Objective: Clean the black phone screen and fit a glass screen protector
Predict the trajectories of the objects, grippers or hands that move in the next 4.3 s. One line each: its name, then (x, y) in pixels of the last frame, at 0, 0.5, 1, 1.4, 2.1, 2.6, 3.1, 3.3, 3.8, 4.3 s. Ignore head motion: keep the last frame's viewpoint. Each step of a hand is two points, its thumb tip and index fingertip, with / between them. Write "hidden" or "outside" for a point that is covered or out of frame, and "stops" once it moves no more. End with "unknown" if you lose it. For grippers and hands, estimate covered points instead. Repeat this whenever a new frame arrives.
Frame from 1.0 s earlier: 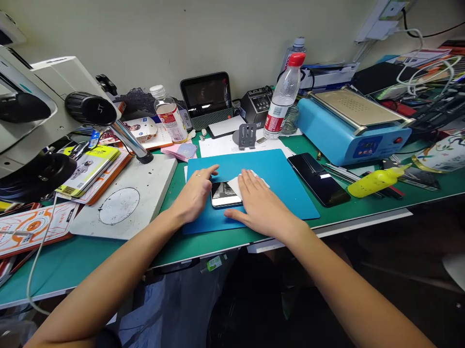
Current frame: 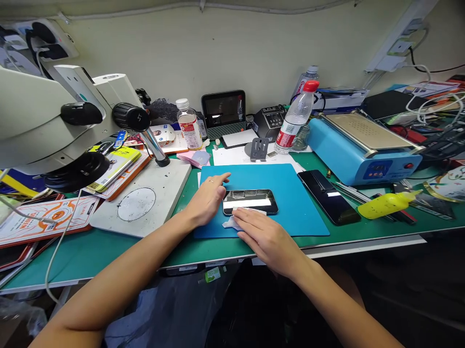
white cleaning wipe: (235, 219) (240, 195) (237, 188) (248, 169) (248, 169) (248, 169) hidden hidden hidden hidden
silver-edged phone with black screen: (249, 202) (248, 204) (248, 204) (248, 204) (252, 196) (233, 175) (259, 165) (261, 166) (262, 170) (264, 173)
left hand: (224, 185)/(231, 175) (236, 192)/(234, 190) (230, 189)/(227, 194) (238, 211)/(234, 185) (236, 210)/(234, 189) (239, 205)/(235, 166) (256, 198)/(255, 161) (259, 204)/(256, 164) (261, 210)/(255, 168) (261, 213)/(254, 168)
right hand: (241, 231)/(229, 216) (256, 195)/(241, 182) (243, 184)/(238, 169) (262, 171)/(260, 159) (255, 213)/(249, 182) (246, 197)/(232, 159) (264, 180)/(245, 151) (262, 184)/(245, 155) (261, 191)/(246, 159) (261, 192)/(246, 161)

